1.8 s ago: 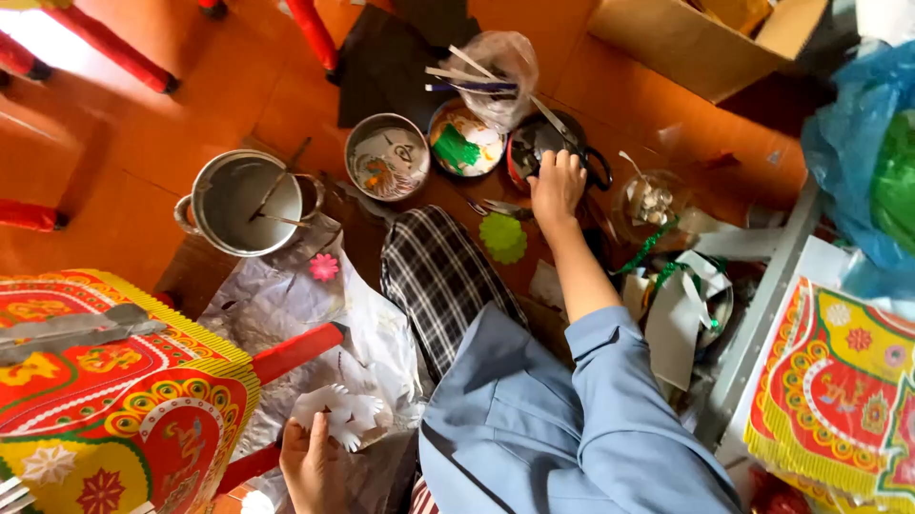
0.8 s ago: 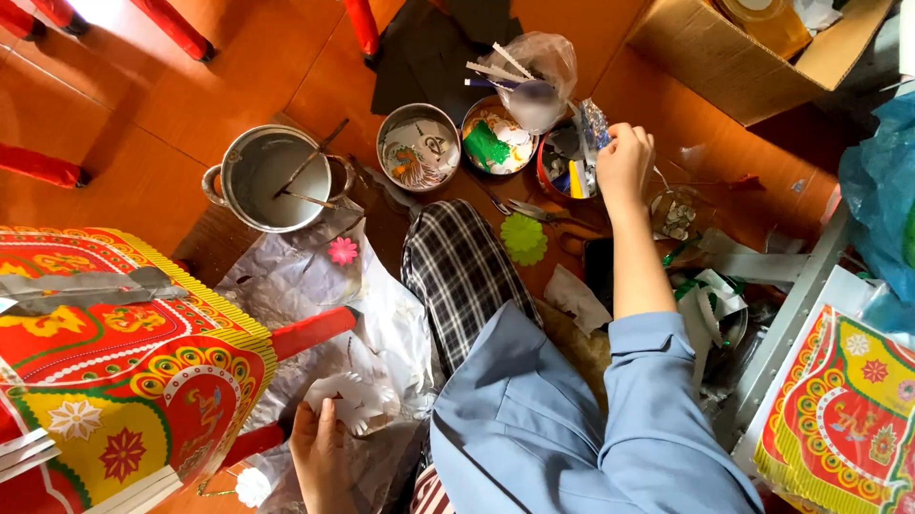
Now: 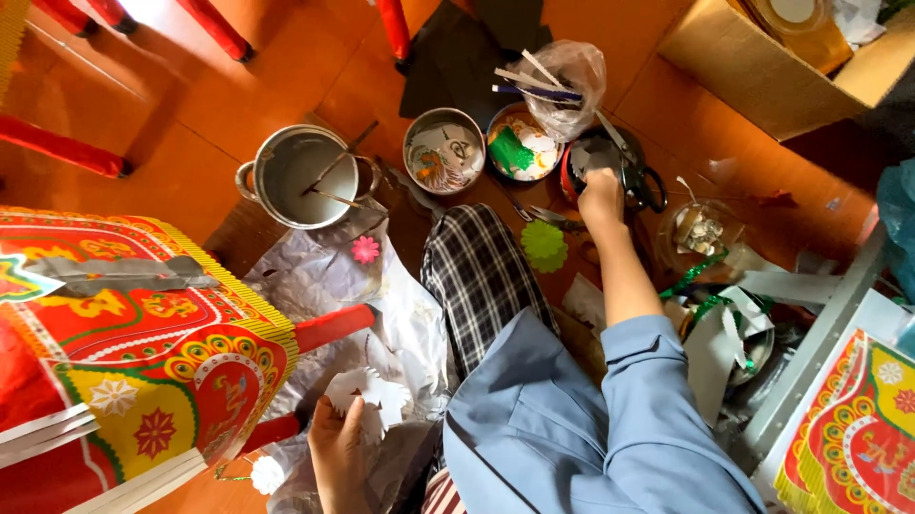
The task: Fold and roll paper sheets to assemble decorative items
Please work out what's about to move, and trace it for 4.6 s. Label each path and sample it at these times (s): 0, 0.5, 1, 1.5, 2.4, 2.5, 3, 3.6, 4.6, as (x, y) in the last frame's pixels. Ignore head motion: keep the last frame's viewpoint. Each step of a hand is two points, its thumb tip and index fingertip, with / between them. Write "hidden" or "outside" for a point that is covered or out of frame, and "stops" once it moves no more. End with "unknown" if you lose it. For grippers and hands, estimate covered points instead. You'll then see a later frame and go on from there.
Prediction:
silver serrated paper cutout: (369, 398) (370, 398) (376, 392) (352, 337) (347, 383) (344, 390) (340, 375) (369, 341) (359, 347)
silver serrated paper cutout: (593, 157) (586, 167) (562, 172) (378, 287) (357, 375) (350, 387) (350, 369) (375, 341) (598, 164)
left hand: (358, 398)/(351, 388) (362, 400)/(350, 382) (358, 395)/(359, 378) (365, 362)/(351, 338) (352, 390)/(340, 374) (342, 404)/(339, 392) (345, 390)/(331, 373) (361, 380)/(351, 364) (371, 375)/(373, 387)
right hand: (593, 191)/(583, 182) (599, 177)/(596, 183) (577, 162)/(584, 149) (403, 296)/(396, 298) (369, 394)/(349, 369) (374, 395)/(359, 374) (364, 375)/(362, 372) (392, 334)/(392, 331) (616, 161)/(614, 146)

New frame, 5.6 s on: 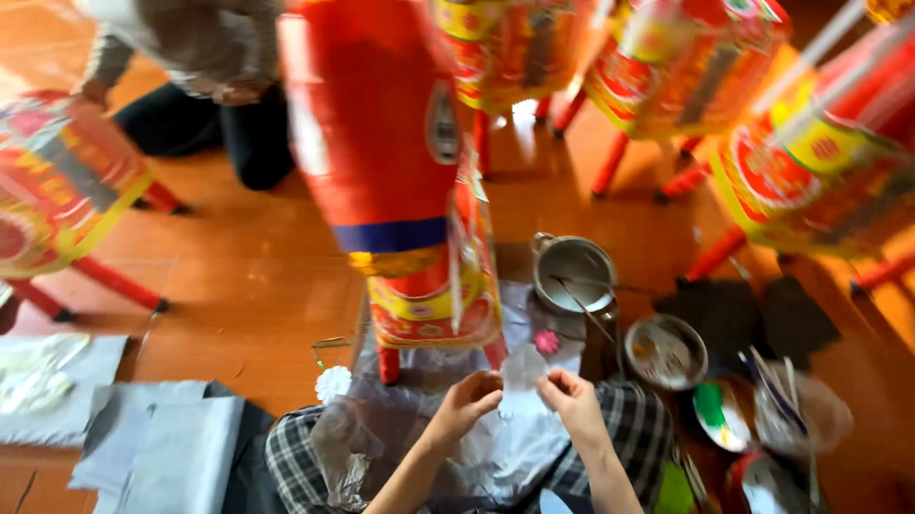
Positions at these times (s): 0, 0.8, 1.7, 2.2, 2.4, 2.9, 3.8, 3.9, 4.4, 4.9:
silver serrated paper cutout: (522, 377) (467, 406) (493, 403) (498, 412) (493, 404) (500, 398) (502, 395) (502, 394) (503, 390) (502, 402)
thin dark glue stick: (583, 307) (562, 317) (536, 405) (527, 418) (524, 426) (528, 456) (560, 439) (573, 436) (553, 453) (567, 429)
left hand: (501, 396)/(501, 380) (468, 383)/(471, 378) (484, 400)/(481, 371) (484, 406)/(487, 383) (462, 374)/(489, 363) (480, 385)/(488, 374) (481, 381)/(488, 368) (479, 381)/(486, 368) (480, 377)/(487, 365) (484, 391)/(490, 378)
right hand: (538, 380)/(542, 390) (575, 348)/(576, 333) (576, 446)/(566, 435) (565, 462)/(556, 448) (559, 465)/(551, 454) (570, 500)/(561, 489) (581, 490)/(583, 476) (590, 487)/(593, 472) (571, 500)/(572, 486) (581, 479)/(584, 467)

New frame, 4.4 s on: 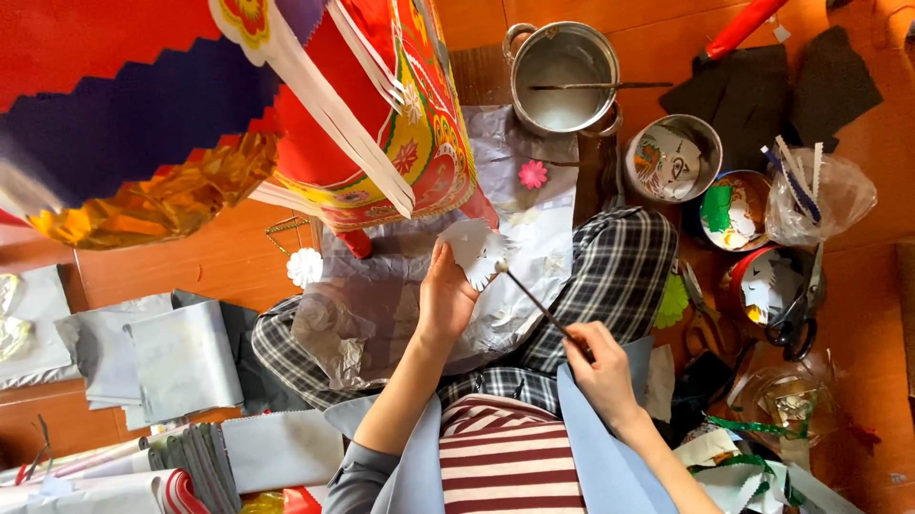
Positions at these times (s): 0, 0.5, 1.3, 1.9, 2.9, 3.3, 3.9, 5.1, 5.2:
silver serrated paper cutout: (478, 253) (480, 260) (489, 272) (483, 266) (477, 263) (480, 263) (469, 254) (475, 282) (486, 293)
thin dark glue stick: (540, 307) (554, 280) (533, 280) (534, 274) (549, 286) (538, 276) (504, 295) hidden hidden
left hand: (448, 244)/(454, 227) (457, 253)/(463, 236) (484, 267)/(475, 236) (482, 268)/(467, 238) (456, 252)/(458, 236) (462, 253)/(464, 232) (445, 245)/(457, 229) (472, 273)/(473, 222) (478, 288)/(490, 249)
right hand: (562, 343)/(563, 332) (572, 323)/(574, 312) (564, 320)/(562, 312) (564, 311)/(562, 303) (584, 321)/(580, 313) (567, 313)/(563, 305) (538, 327)/(536, 322) (535, 186)/(516, 145) (508, 254)/(463, 227)

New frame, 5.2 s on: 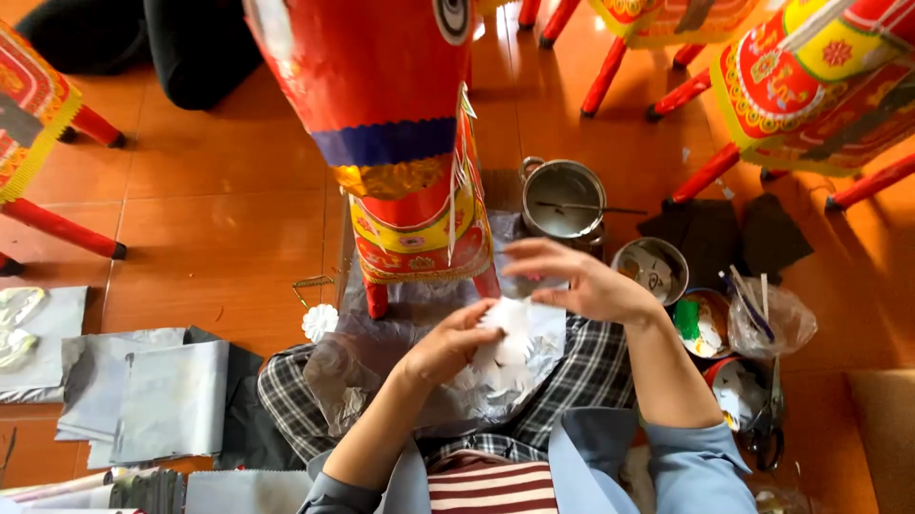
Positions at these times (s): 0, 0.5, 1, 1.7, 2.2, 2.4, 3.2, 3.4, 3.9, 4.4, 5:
silver serrated paper cutout: (505, 340) (470, 246) outside outside (381, 1) outside outside outside outside outside outside
left hand: (500, 332)/(511, 305) (484, 350)/(511, 323) (246, 143)/(207, 62) (302, 103)/(326, 75) (296, 108)/(324, 75) (311, 112)/(312, 69) (295, 138)/(326, 108) (296, 145)/(329, 113) (280, 192)/(322, 134) (276, 186)/(300, 127) (301, 123)/outside
right hand: (532, 299)/(503, 271) (539, 343)/(532, 344) outside outside outside outside (445, 97)/(426, 98) (441, 95)/(429, 97) (480, 121)/(443, 116) (486, 129)/(426, 106) outside

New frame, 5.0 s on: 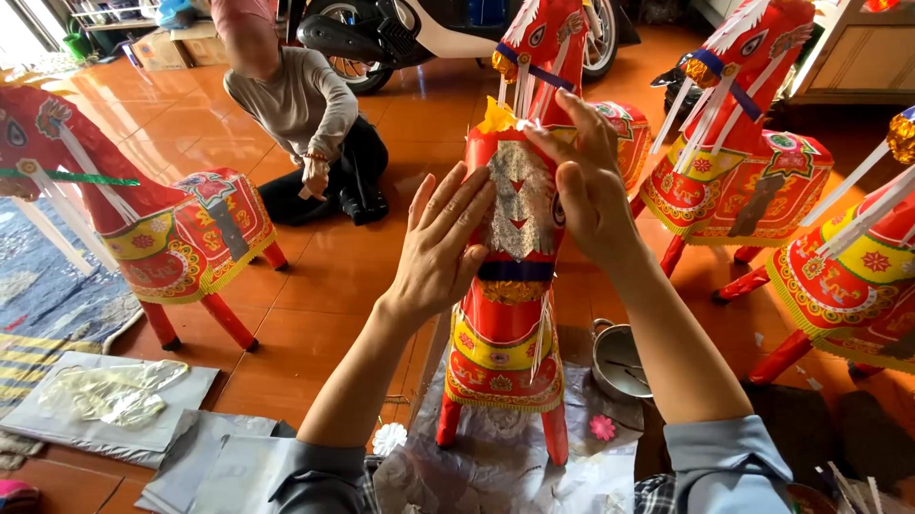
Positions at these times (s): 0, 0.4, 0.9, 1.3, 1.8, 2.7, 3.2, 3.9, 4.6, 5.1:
left hand: (483, 250)/(491, 187) (464, 272)/(479, 208) (464, 316)/(483, 256) (438, 290)/(458, 239) (440, 261)/(458, 212) (440, 259)/(464, 216) (443, 286)/(466, 238) (424, 313)/(422, 264) (409, 364)/(389, 330) (370, 390)/(381, 335)
right hand: (565, 167)/(529, 129) (602, 208)/(544, 158) (594, 316)/(557, 258) (612, 283)/(569, 247) (603, 238)/(576, 202) (592, 230)/(573, 204) (584, 250)/(555, 226) (625, 298)/(622, 286) outside outside

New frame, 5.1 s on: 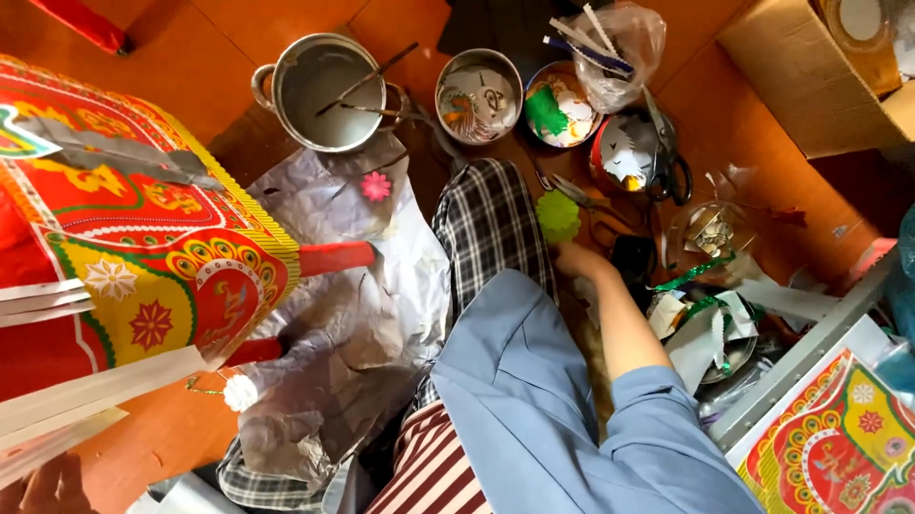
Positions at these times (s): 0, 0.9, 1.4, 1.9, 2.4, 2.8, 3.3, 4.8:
white and blue pen: hidden (520, 78) (280, 68) hidden hidden hidden hidden hidden
red paper horse: (129, 236) (129, 236) (129, 236) (66, 213) (105, 259) (146, 304) (156, 302) (174, 287)
left hand: (103, 499)/(34, 423) outside outside outside outside outside outside outside
right hand: (553, 265)/(539, 259) (529, 88)/(535, 85) (313, 53)/(302, 21) unknown

